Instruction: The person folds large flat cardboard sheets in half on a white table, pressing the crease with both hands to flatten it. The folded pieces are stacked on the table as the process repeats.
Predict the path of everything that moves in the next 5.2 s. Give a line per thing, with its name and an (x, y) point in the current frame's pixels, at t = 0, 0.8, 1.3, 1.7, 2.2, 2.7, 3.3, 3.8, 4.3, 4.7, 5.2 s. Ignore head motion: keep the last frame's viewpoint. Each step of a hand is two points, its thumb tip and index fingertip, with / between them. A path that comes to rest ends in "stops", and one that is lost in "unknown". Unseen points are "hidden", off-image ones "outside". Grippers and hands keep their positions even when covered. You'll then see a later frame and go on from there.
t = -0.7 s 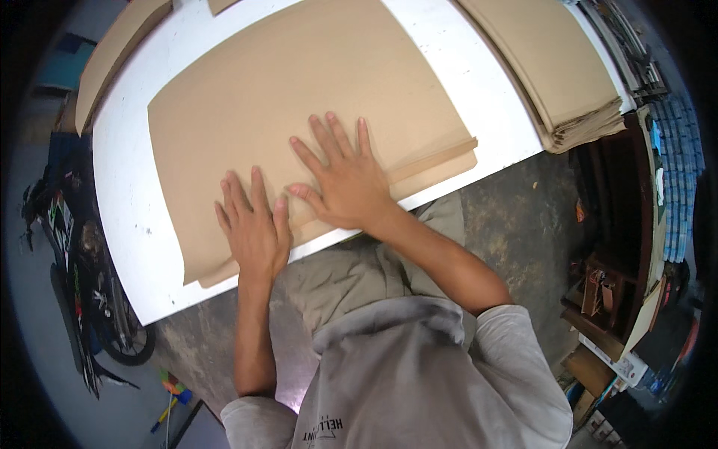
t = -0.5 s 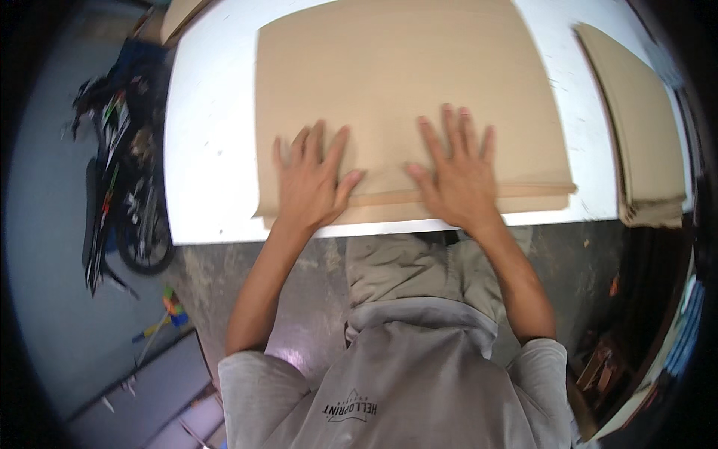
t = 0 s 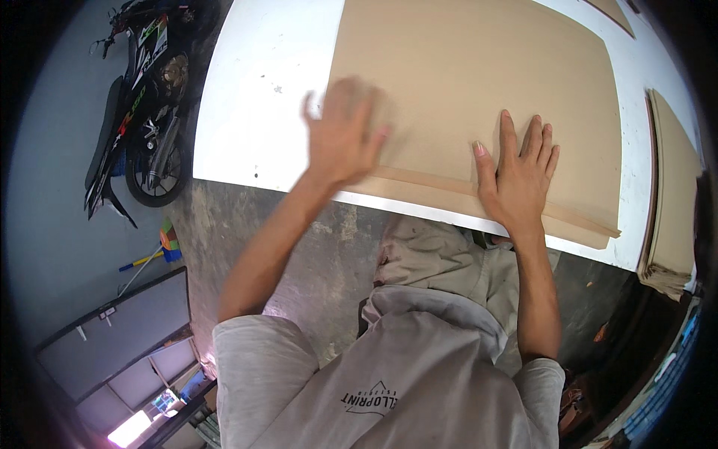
bunch of brown cardboard sheets: (477, 103) (543, 127) (656, 173) (668, 196) (673, 189) stops
bunch of brown cardboard sheets: hidden (535, 117) (535, 117) (535, 117) (515, 112) (498, 114) (502, 114) (510, 116) (526, 116) (527, 120) (497, 102)
left hand: (388, 130)/(372, 87) (439, 238)/(441, 237) (464, 237)/(478, 216) (434, 204)/(445, 187) (447, 208)/(457, 192) (448, 207)/(455, 205) (466, 174)/(470, 115) (486, 150)/(475, 101) (490, 146)/(473, 99) (488, 147)/(472, 99) (495, 151)/(488, 114)
right hand: (479, 149)/(508, 114) (506, 242)/(514, 237) (669, 245)/(668, 247) (670, 262)/(674, 270) (512, 233)/(521, 219) (518, 225)/(521, 219) (519, 211)/(523, 194) (495, 159)/(513, 122) (553, 194)/(569, 210) (557, 180)/(583, 146) (505, 155)/(528, 116)

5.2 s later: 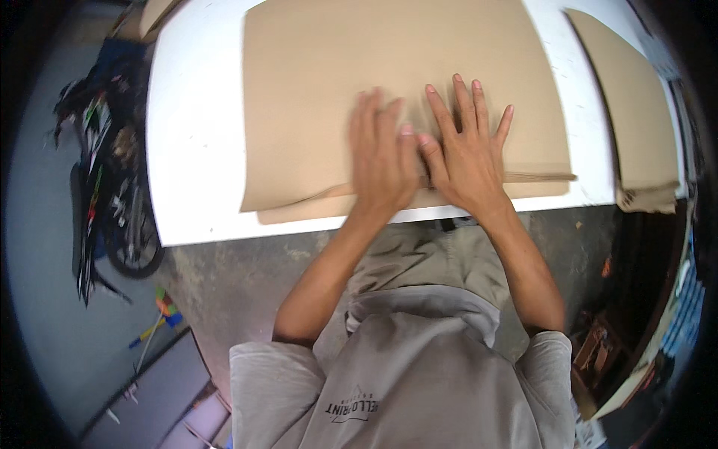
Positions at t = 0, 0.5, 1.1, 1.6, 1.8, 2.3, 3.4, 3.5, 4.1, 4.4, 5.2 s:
bunch of brown cardboard sheets: (398, 88) (396, 94) (402, 90) (393, 68) (389, 56) (394, 64) stops
bunch of brown cardboard sheets: hidden hidden hidden (401, 177) (401, 177) (409, 163) (409, 155) (408, 152) (452, 146) (460, 150) (412, 155)
left hand: (415, 135)/(399, 101) (354, 155)/(321, 122) (293, 145)/(264, 116) (387, 220)/(387, 202) (389, 214)/(387, 196) (395, 208)/(397, 190) (397, 173)/(380, 122) (397, 173)/(380, 122) (397, 130)/(368, 89) (390, 130)/(361, 89) (398, 155)/(383, 116)
right hand: (431, 135)/(442, 86) (426, 136)/(436, 91) (426, 138)/(436, 97) (449, 165)/(435, 154) (438, 143)/(430, 130) (453, 204)/(448, 184) (426, 155)/(432, 112) (418, 146)/(428, 100) (487, 135)/(510, 92) (473, 130)/(491, 87) (409, 140)/(421, 94)

